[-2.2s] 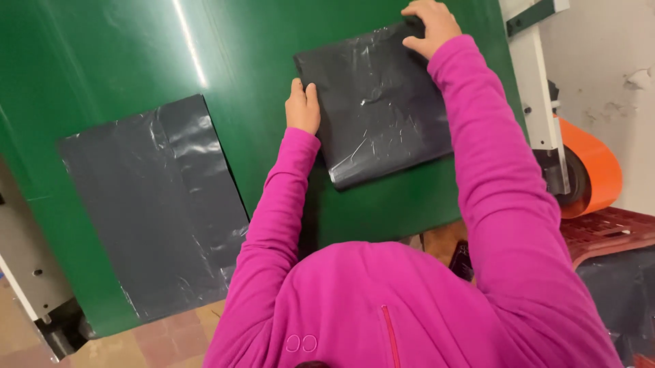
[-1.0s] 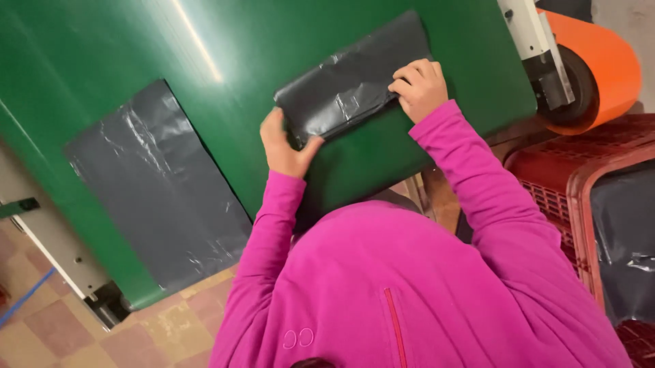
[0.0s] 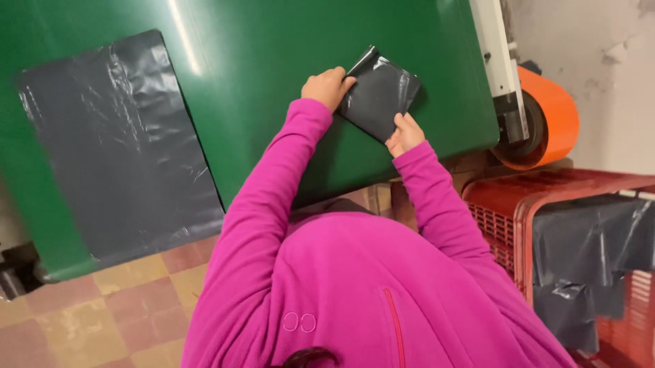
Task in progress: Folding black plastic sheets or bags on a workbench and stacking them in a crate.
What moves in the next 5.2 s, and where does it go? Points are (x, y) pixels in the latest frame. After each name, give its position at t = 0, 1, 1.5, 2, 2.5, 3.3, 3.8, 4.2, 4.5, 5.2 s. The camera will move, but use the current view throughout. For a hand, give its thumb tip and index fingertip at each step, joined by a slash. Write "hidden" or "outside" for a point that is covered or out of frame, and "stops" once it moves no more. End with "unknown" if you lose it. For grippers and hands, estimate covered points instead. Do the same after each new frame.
black plastic bag: (379, 95) (319, 136) (319, 136) (319, 136) (319, 136) (319, 136) (319, 136) (319, 136) (319, 136) (302, 122)
black plastic bag: (121, 148) (165, 124) (75, 142) (111, 82) (112, 89) (77, 121) (138, 125) (158, 128) (207, 140) (301, 121)
left hand: (357, 79)/(342, 81) (88, 223)/(84, 218) outside (15, 69)/(1, 54) (79, 89)/(76, 71) (6, 169)/outside (76, 101)/(88, 127) (102, 110)/(85, 102) (154, 143)/(146, 132) (292, 105)/(281, 97)
right hand: (398, 111)/(391, 101) (224, 214)/(230, 215) (157, 174)/(156, 169) (144, 42)/(159, 43) (121, 44)/(123, 30) (94, 159)/(83, 147) (133, 164)/(128, 150) (167, 147)/(167, 144) (212, 159)/(231, 153) (315, 133)/(333, 128)

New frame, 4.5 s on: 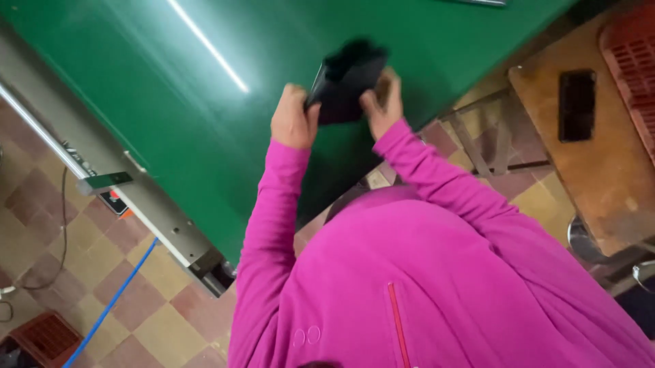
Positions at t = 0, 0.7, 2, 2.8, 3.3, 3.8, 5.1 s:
black plastic bag: (481, 2) outside outside hidden hidden hidden hidden
black plastic bag: (348, 82) outside outside hidden hidden hidden hidden
black plastic bag: hidden hidden hidden (304, 93) (293, 115) (307, 83) (296, 109)
left hand: (318, 101)/(306, 93) outside (426, 147)/(425, 136) (355, 184)/(334, 169) (290, 188)/(284, 183) (235, 107)/(229, 107) (260, 112)/(270, 86)
right hand: (365, 96)/(379, 77) outside outside (422, 156)/(409, 153) (424, 96)/(414, 59) (383, 53)/(390, 41) unknown

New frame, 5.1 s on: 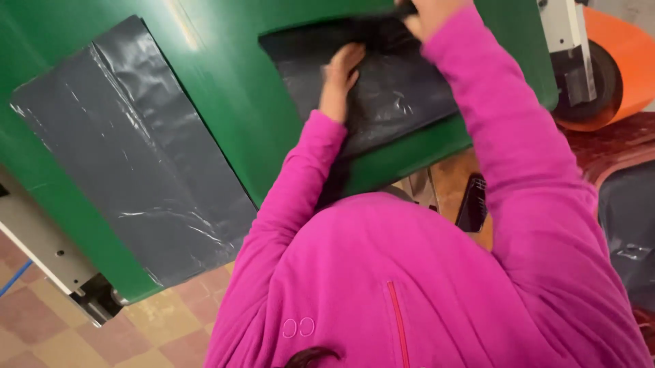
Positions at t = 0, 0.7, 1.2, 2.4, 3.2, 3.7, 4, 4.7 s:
black plastic bag: (374, 84) (376, 89) (398, 81) (363, 88) (346, 127) stops
black plastic bag: (135, 153) (135, 153) (135, 153) (135, 153) (196, 165) (135, 231) (159, 110) (151, 115)
left hand: (339, 70)/(352, 48) (310, 112)/(291, 87) (403, 108)/(377, 68) (336, 100)/(321, 101) (182, 238)/(178, 239) (142, 261)/(148, 266) (82, 123)/(78, 113) (115, 110)/(95, 95)

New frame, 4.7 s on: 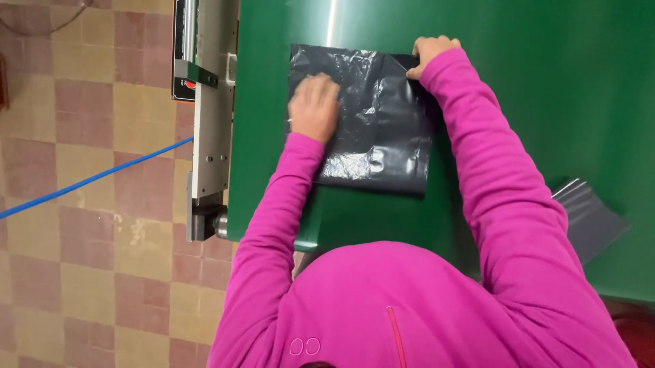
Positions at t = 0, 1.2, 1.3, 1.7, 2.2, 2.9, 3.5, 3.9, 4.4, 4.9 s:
black plastic bag: (588, 218) (588, 218) (588, 218) (588, 218) (588, 218) (551, 211) outside outside outside outside
black plastic bag: (363, 121) (379, 215) (392, 219) (409, 195) (484, 242) (582, 235) outside outside outside outside
left hand: (336, 102)/(334, 83) (330, 218)/(331, 211) (353, 213)/(358, 207) (375, 156)/(362, 154) (433, 209)/(431, 198) (536, 191)/(517, 177) (647, 367)/outside outside (585, 357)/(601, 353) (477, 302)/(491, 289)
right hand: (409, 74)/(419, 50) (350, 225)/(343, 205) (359, 227)/(351, 217) (413, 194)/(410, 182) (459, 214)/(475, 207) (555, 209)/(589, 207) (639, 356)/outside outside outside outside

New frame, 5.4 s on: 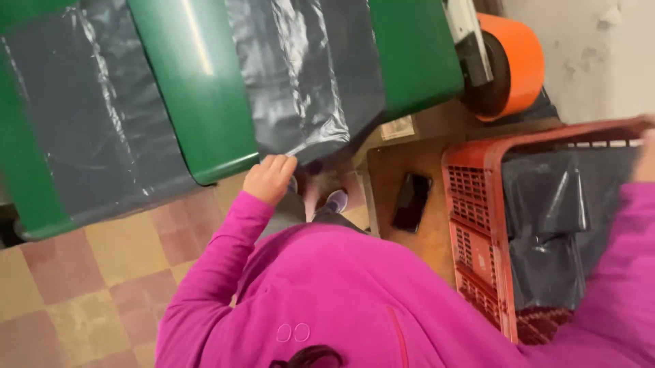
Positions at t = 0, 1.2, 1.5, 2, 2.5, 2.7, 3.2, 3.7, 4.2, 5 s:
black plastic bag: (305, 77) (289, 16) (292, 26) (277, 28) (271, 44) (298, 53) (330, 68) (339, 71) (339, 67) (367, 104)
black plastic bag: (100, 112) (100, 112) (100, 112) (100, 112) (100, 112) (100, 112) (100, 112) (100, 112) (100, 112) (176, 89)
left hand: (285, 173)/(291, 160) outside outside outside (213, 27)/(206, 8) (284, 53)/(275, 11) (277, 100)/(270, 53) (285, 58)/(292, 80) (280, 44)/(265, 45) (89, 160)/(104, 159)

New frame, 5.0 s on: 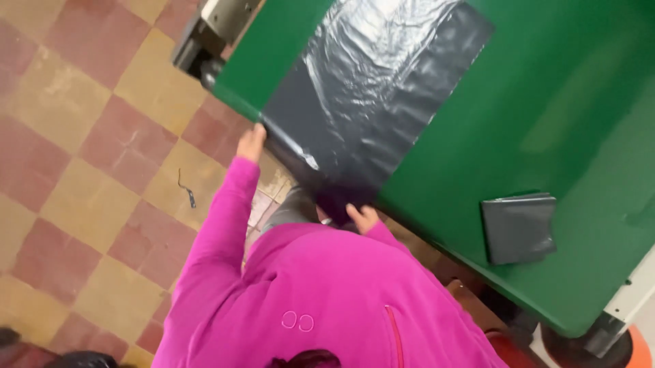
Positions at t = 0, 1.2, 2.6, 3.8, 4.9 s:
black plastic bag: (519, 229) (519, 229) (519, 229) (472, 182) (431, 235)
black plastic bag: (366, 102) outside (390, 59) (542, 193) (525, 293)
left hand: (254, 121)/(257, 123) outside (331, 72)/(329, 68) (505, 160)/(497, 147) (492, 257)/(519, 250)
right hand: (389, 198)/(378, 196) (474, 8)/outside (343, 90)/(350, 62) (514, 203)/(535, 214) (485, 306)/(499, 304)

